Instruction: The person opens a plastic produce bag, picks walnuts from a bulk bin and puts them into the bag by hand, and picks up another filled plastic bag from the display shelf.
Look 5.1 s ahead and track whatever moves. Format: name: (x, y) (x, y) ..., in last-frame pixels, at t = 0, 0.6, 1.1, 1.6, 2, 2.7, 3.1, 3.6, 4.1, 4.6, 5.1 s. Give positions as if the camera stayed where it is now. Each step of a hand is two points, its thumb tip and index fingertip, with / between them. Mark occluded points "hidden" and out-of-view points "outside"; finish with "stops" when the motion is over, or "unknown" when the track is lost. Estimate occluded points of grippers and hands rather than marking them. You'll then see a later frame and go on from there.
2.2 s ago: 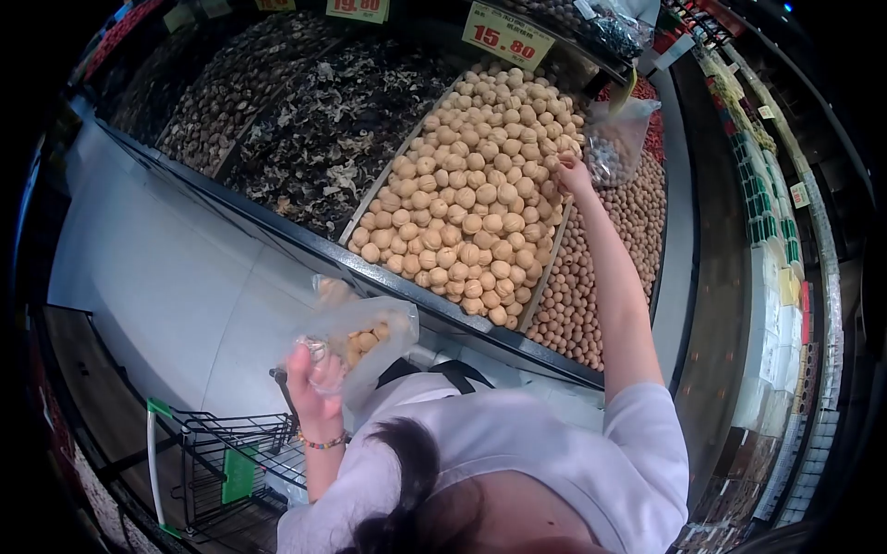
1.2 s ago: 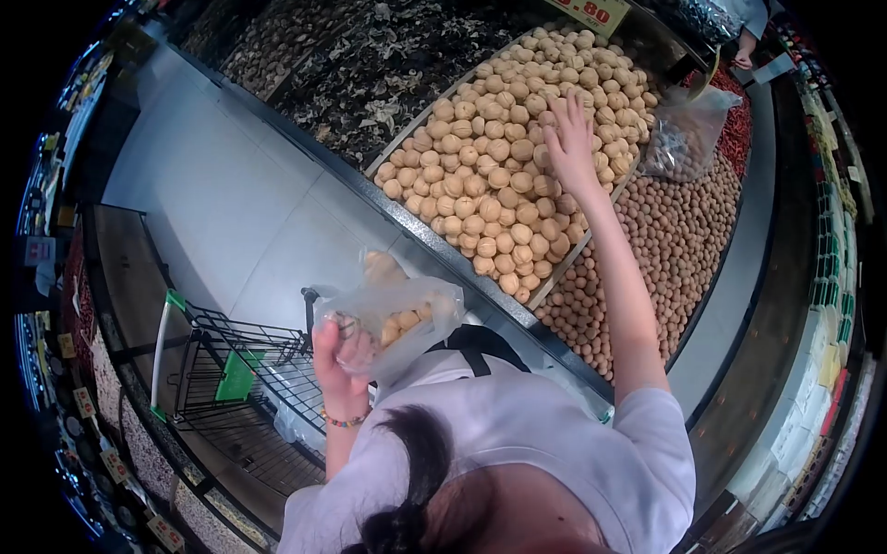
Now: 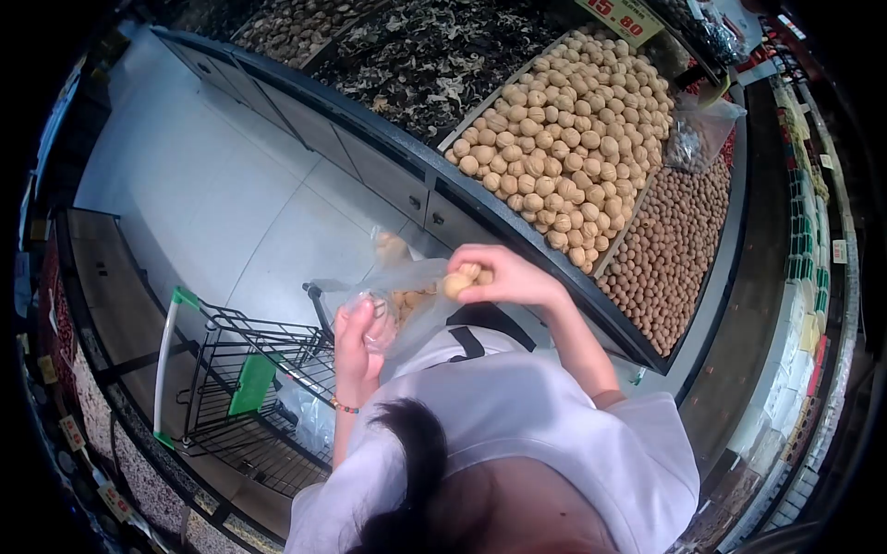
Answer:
clear plastic produce bag with walnuts: (402, 302) (366, 239) (416, 178) (457, 162) (459, 153) (432, 148) (367, 130) (281, 131) (264, 170) stops
left hand: (367, 301)/(372, 314) (301, 237)/(309, 255) (344, 182)/(352, 197) (382, 154)/(391, 166) (391, 142)/(400, 158) (366, 142)/(374, 158) (308, 124)/(312, 140) (257, 125)/(262, 135) (265, 159)/(281, 161) (263, 149)/(273, 154) (246, 144)/(246, 159)
right hand: (461, 300)/(458, 277) (601, 116)/(617, 110) (607, 60)/(616, 56) (598, 59)/(601, 48) (594, 47)/(592, 38) (596, 40)/(594, 35) (574, 76)/(577, 66) (341, 120)/(325, 126) (288, 230)/(294, 215) (292, 250)/(299, 237) (296, 249)/(299, 242)

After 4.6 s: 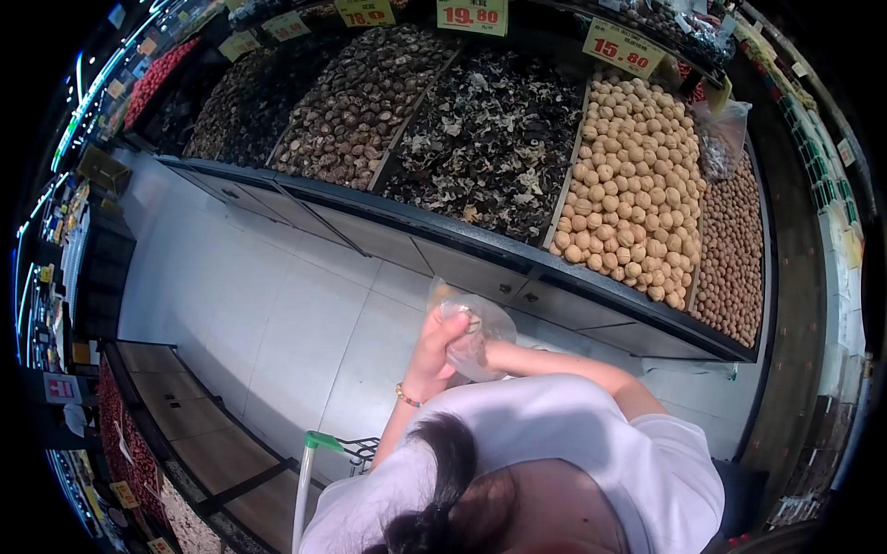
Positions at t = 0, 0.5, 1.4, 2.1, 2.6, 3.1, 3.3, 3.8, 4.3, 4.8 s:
clear plastic produce bag with walnuts: (477, 332) (455, 331) (534, 277) (617, 293) (634, 290) (631, 286) (644, 286) (510, 296) (422, 303) (434, 292)
handful of walnuts: hidden hidden (630, 223) (671, 170) hidden hidden hidden hidden hidden hidden
left hand: (458, 317)/(468, 319) (413, 307)/(418, 322) (458, 271)/(478, 285) (556, 289)/(576, 295) (585, 283)/(602, 295) (589, 290)/(604, 286) (633, 297)/(636, 295) (509, 290)/(512, 298) (433, 285)/(426, 307) (433, 277)/(431, 293)
right hand: (452, 381)/(448, 365) (440, 373)/(435, 365) (624, 232)/(618, 222) (667, 175)/(668, 159) (659, 213)/(654, 191) (664, 259)/(656, 264) (603, 315)/(591, 313) (484, 343)/(480, 332) (421, 343)/(413, 332) (415, 337)/(409, 325)

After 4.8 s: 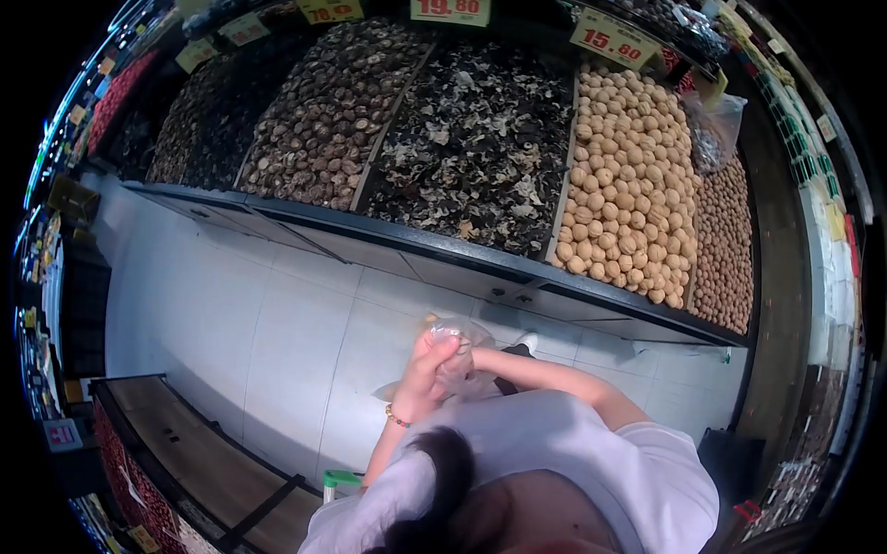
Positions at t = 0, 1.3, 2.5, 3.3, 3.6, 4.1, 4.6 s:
clear plastic produce bag with walnuts: (457, 352) (615, 268) (652, 279) (622, 302) (555, 314) (529, 302) (545, 307)
left hand: (456, 336)/(454, 352) (567, 277)/(586, 269) (624, 295)/(627, 287) (584, 319)/(581, 330) (508, 338)/(512, 352) (466, 329)/(478, 339) (509, 315)/(517, 323)
right hand: (427, 376)/(417, 361) (691, 195)/(701, 188) (669, 178)/(671, 159) (556, 150)/(548, 140) (584, 130)/(583, 116) (629, 122)/(622, 104) (566, 292)/(555, 302)

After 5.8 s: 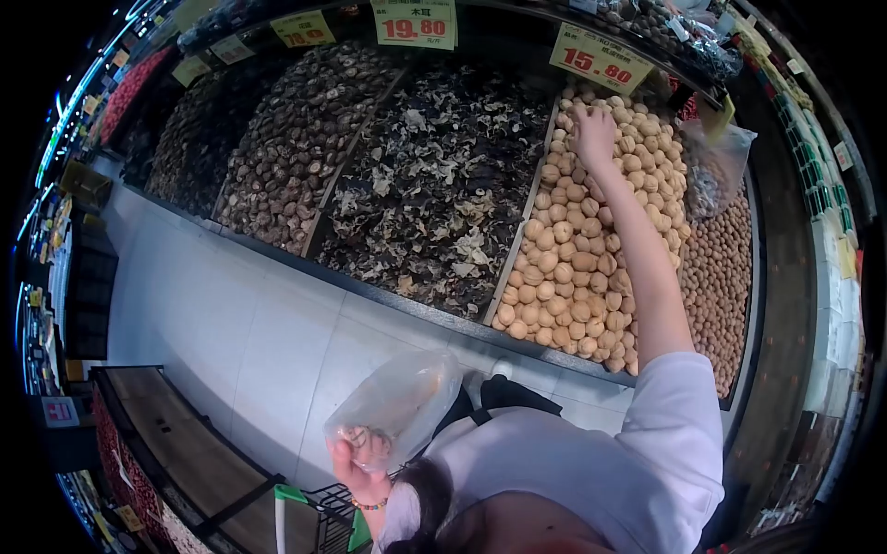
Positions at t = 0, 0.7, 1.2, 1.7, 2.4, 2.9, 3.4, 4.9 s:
clear plastic produce bag with walnuts: (396, 409) (431, 412) (390, 417) (344, 426) (413, 428) (553, 451) (617, 436) (555, 431)
handful of walnuts: hidden hidden hidden hidden (417, 403) (543, 423) (675, 423) (678, 230)
left hand: (333, 442)/(349, 435) (387, 438)/(405, 436) (371, 427)/(391, 434) (331, 417)/(351, 426) (364, 406)/(374, 422) (491, 424)/(525, 439) (562, 433)/(574, 454) (474, 443)/(491, 471)
right hand: (580, 123)/(574, 110) (452, 389)/(436, 389) (384, 432)/(377, 423) (346, 437)/(343, 426) (418, 411)/(403, 393) (509, 426)/(501, 411) (668, 435)/(667, 412) (671, 234)/(677, 221)

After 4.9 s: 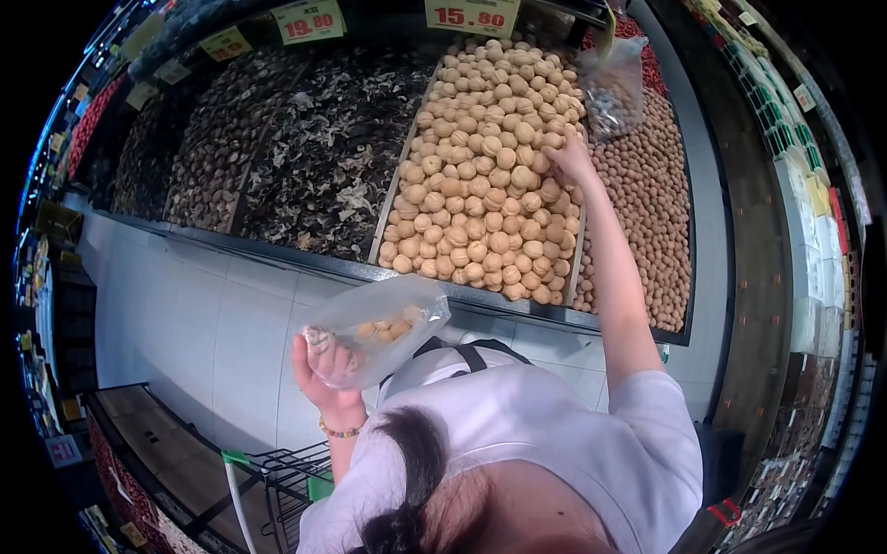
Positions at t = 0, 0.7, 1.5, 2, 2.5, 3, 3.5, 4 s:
clear plastic produce bag with walnuts: (378, 328) (358, 316) (310, 320) (274, 324) (282, 320) (305, 316) (317, 308) (325, 304)
handful of walnuts: hidden hidden hidden hidden hidden hidden (372, 337) (357, 321)
left hand: (290, 332)/(307, 361) (272, 323)/(288, 338) (241, 332)/(253, 349) (227, 337)/(251, 327) (270, 336)/(284, 349) (285, 309)/(296, 326) (283, 289)/(291, 309) (286, 272)/(290, 292)
right hand: (548, 145)/(557, 133) (545, 109)/(553, 101) (458, 126)/(449, 106) (309, 296)/(300, 307) (313, 330)/(309, 328) (332, 324)/(329, 320) (339, 324)/(338, 312) (342, 327)/(337, 310)

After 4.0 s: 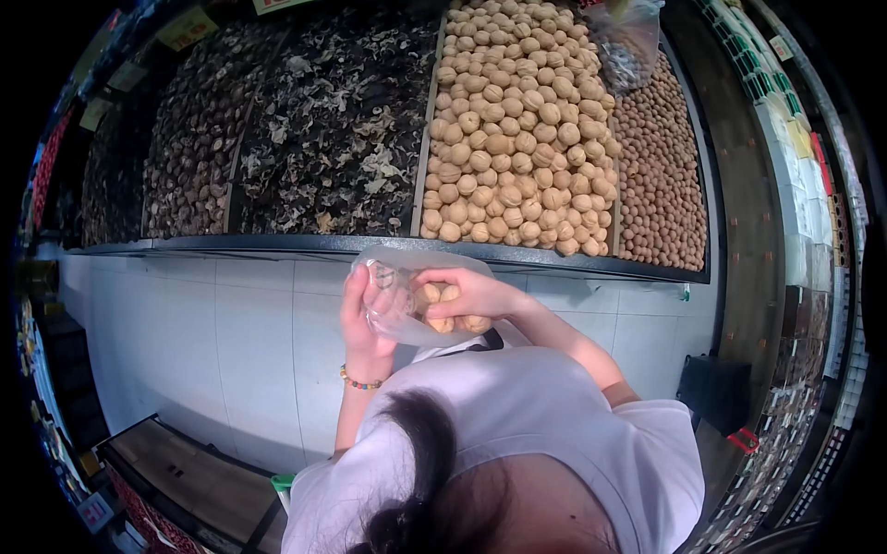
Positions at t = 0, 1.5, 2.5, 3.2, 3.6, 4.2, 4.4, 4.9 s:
clear plastic produce bag with walnuts: (419, 295) (426, 258) (527, 252) (543, 262) (538, 262) (556, 273) (612, 283) (611, 300)
handful of walnuts: (446, 306) (587, 55) hidden hidden hidden hidden hidden hidden
single tan walnut: hidden hidden hidden (629, 116) (591, 113) hidden hidden hidden
left hand: (354, 264)/(367, 289) (341, 263)/(362, 268) (423, 271)/(463, 273) (452, 279)/(485, 312) (441, 282)/(485, 300) (487, 314)/(525, 297) (607, 324)/(591, 325) (602, 309)/(576, 338)
right hand: (433, 317)/(414, 297) (578, 55)/(586, 44) (625, 103)/(631, 82) (628, 123)/(635, 111) (590, 122)/(597, 104) (605, 229)/(586, 236) (529, 298)/(519, 289) (526, 330)/(514, 324)

